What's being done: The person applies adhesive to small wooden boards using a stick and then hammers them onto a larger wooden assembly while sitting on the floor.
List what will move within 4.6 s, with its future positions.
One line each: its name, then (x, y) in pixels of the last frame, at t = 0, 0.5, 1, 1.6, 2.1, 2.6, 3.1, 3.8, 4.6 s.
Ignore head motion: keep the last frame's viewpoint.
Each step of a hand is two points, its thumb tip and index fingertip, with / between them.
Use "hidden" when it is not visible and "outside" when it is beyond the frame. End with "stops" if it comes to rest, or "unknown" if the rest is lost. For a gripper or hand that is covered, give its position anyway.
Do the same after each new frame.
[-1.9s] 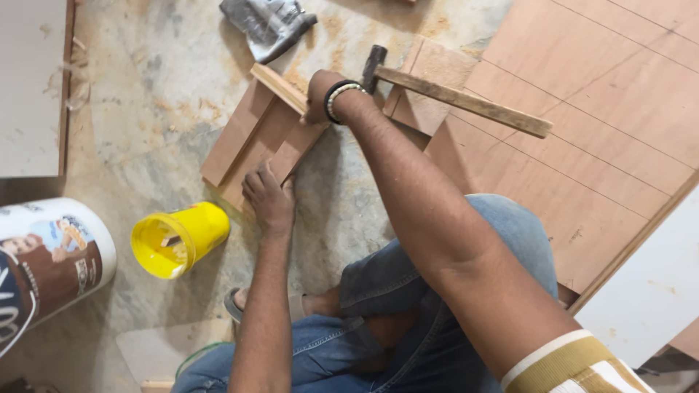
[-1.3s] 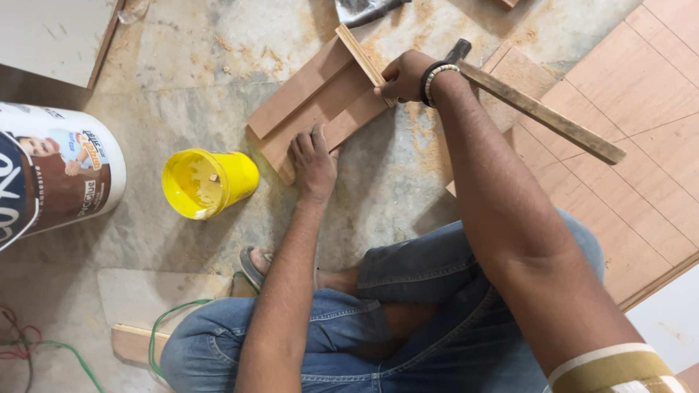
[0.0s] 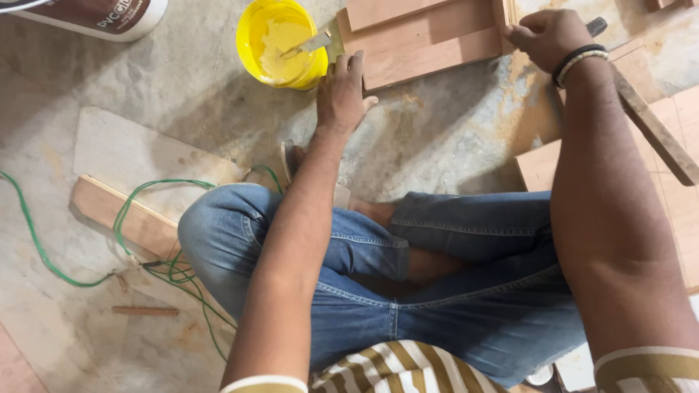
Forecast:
wooden-handled hammer: (638, 111) (638, 111) (638, 111) (638, 111) (638, 111) (638, 111) (638, 111) (635, 84) (591, 103)
small rectangular plywood block: (507, 16) (514, 12) outside outside (647, 4) stops
small metal nail: hidden hidden hidden hidden hidden hidden (479, 115) (431, 98) (447, 59)
left hand: (376, 101)/(360, 51) (373, 97)/(367, 63) (377, 97)/(372, 63) (395, 97)/(376, 54) (462, 64)/(444, 72) (473, 69)/(466, 63) (474, 126)/(475, 118) (446, 89)/(448, 86) (464, 48)/(464, 44)
right hand: (507, 31)/(520, 29) (503, 43)/(518, 36) (501, 44)/(515, 34) (656, 23)/(654, 21) outside outside/(553, 5) (481, 112)/(482, 113) (631, 127)/(662, 122) (591, 144)/(582, 147)

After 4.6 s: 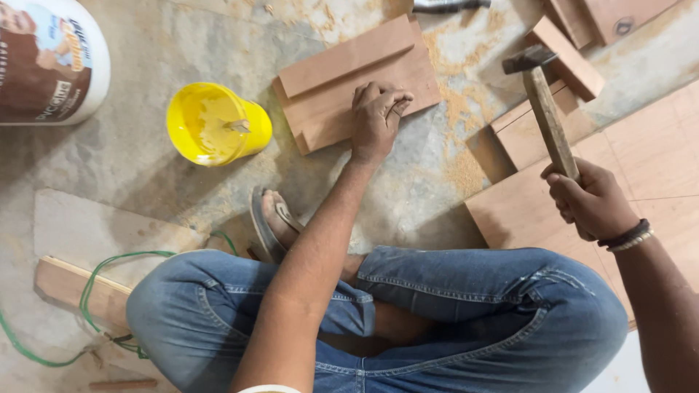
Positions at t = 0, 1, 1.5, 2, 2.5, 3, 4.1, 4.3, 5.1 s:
wooden-handled hammer: (550, 131) (472, 127) (469, 134) (613, 137) (670, 172) outside stops
small rectangular plywood block: (569, 59) (569, 59) (569, 59) (569, 59) (569, 59) (581, 47) (452, 60) (454, 60) (466, 53)
small metal nail: (398, 104) (395, 108) (396, 107) (413, 105) stops
left hand: (408, 97)/(408, 93) (406, 103)/(405, 99) (403, 106)/(401, 101) (404, 130)/(394, 90) (401, 128)/(395, 90) (407, 128)/(403, 90) (404, 130)/(396, 96) (403, 130)/(396, 97) (413, 133)/(405, 102)
right hand: (553, 175)/(547, 176) (502, 185)/(503, 165) (495, 179)/(501, 165) (593, 194)/(595, 189) (637, 230)/(655, 221) (559, 85)/(577, 55) (440, 82)/(443, 91) (440, 83)/(444, 85) (439, 103)/(449, 104)

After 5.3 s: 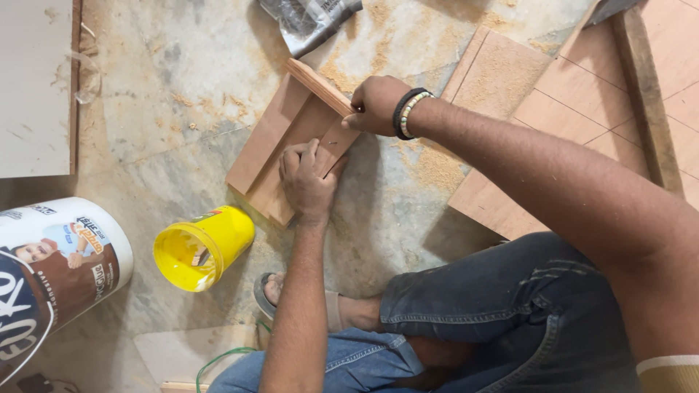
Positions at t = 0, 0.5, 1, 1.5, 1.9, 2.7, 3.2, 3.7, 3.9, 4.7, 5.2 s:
wooden-handled hammer: (647, 96) (647, 96) (647, 96) (613, 72) (463, 117) (310, 178) (311, 180) (314, 174) (319, 202) (342, 212) (361, 198)
small rectangular plywood block: (322, 90) (320, 93) (311, 88) (368, 57) stops
left hand: (342, 160)/(317, 142) (343, 159)/(318, 142) (339, 158)/(313, 137) (337, 155)/(308, 131) (333, 155)/(302, 133) (335, 157)/(303, 134) (336, 154)/(303, 134) (335, 154)/(305, 131) (335, 152)/(306, 130) (335, 151)/(303, 130) (332, 148)/(301, 136)
right hand: (346, 125)/(364, 118) (346, 126)/(362, 117) (358, 83)/(364, 82) (605, 105)/(659, 71) (533, 102)/(513, 104) (421, 148)/(422, 140) (431, 161)/(424, 153) (421, 153)/(422, 142) (390, 156)/(403, 146) (411, 145)/(414, 132) (421, 135)/(413, 112)

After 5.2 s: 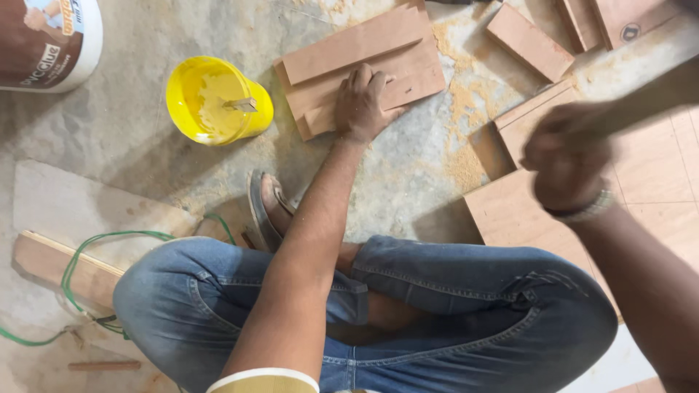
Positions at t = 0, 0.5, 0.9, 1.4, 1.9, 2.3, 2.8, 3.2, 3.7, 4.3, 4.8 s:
wooden-handled hammer: (644, 100) (461, 125) (471, 104) (530, 95) (547, 104) (533, 109) (539, 103) (544, 101) (647, 73) outside (688, 57)
small rectangular plywood block: (530, 43) (530, 43) (530, 43) (530, 43) (530, 43) (530, 43) (530, 43) (530, 43) (530, 43) (530, 43) (564, 42)
left hand: (401, 111)/(388, 82) (407, 113)/(390, 81) (403, 110)/(391, 79) (371, 114)/(353, 79) (337, 132)/(315, 100) (339, 131)/(320, 100) (340, 131)/(320, 101) (339, 130)/(319, 100) (363, 122)/(349, 105) outside (524, 62)/(514, 6)
right hand: (554, 127)/(560, 106) (483, 141)/(491, 130) (483, 134)/(498, 124) (510, 148)/(502, 139) (526, 131)/(520, 130) (516, 132)/(510, 133) (518, 129)/(513, 131) (523, 126)/(521, 128) (614, 102)/(596, 98) (684, 74)/(645, 71) (683, 74)/(639, 72)

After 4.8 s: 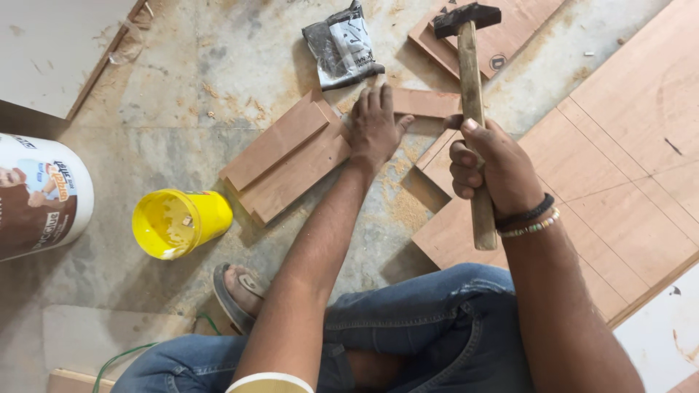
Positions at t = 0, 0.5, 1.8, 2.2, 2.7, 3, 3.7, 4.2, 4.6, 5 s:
wooden-handled hammer: (473, 109) (496, 102) (491, 106) (484, 102) (493, 101) (459, 120) (291, 249) (279, 244) (280, 238) (302, 233)
small rectangular plywood block: (421, 104) (422, 129) (390, 141) stops
small metal nail: hidden hidden hidden hidden (376, 75) (338, 136) (231, 218) (239, 220) stops
plastic packet of nails: (342, 49) (342, 49) (343, 45) (341, 49) (333, 61) stops
left hand: (412, 119)/(385, 82) (403, 141)/(398, 123) (379, 70)/(376, 68) (373, 77)/(367, 65) (380, 79)/(378, 74) (339, 137)/(342, 133) (252, 202)/(250, 197) (261, 202)/(257, 200) (261, 202)/(258, 200) (268, 202)/(249, 195)
right hand: (470, 124)/(451, 125) (492, 115)/(472, 117) (491, 117)/(469, 118) (487, 111)/(463, 115) (495, 112)/(470, 114) (450, 132)/(437, 134) (299, 294)/(297, 275) (299, 296)/(301, 274) (302, 294)/(302, 273) (316, 282)/(313, 265)

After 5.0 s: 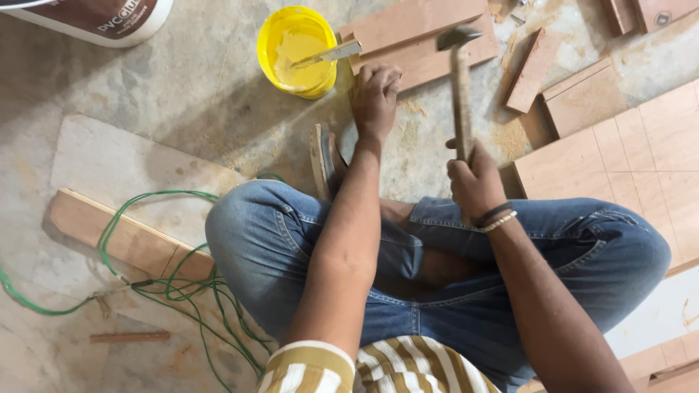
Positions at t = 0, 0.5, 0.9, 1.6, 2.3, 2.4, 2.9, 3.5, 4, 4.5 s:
wooden-handled hammer: (462, 111) (452, 120) (433, 115) (631, 73) (618, 28) (486, 50) (619, 54) (519, 50) (597, 94) (639, 112)
left hand: (403, 83)/(393, 65) (383, 99)/(370, 72) (385, 98)/(375, 74) (388, 99)/(380, 81) (391, 99)/(379, 72) stops
right hand: (452, 163)/(450, 148) (448, 169)/(445, 152) (434, 158)/(434, 145) (516, 142)/(510, 127) (532, 102)/(519, 109) (492, 116)/(485, 117) (514, 111)/(503, 111) (497, 123)/(488, 126) (482, 128)/(479, 136) (504, 126)/(498, 120)

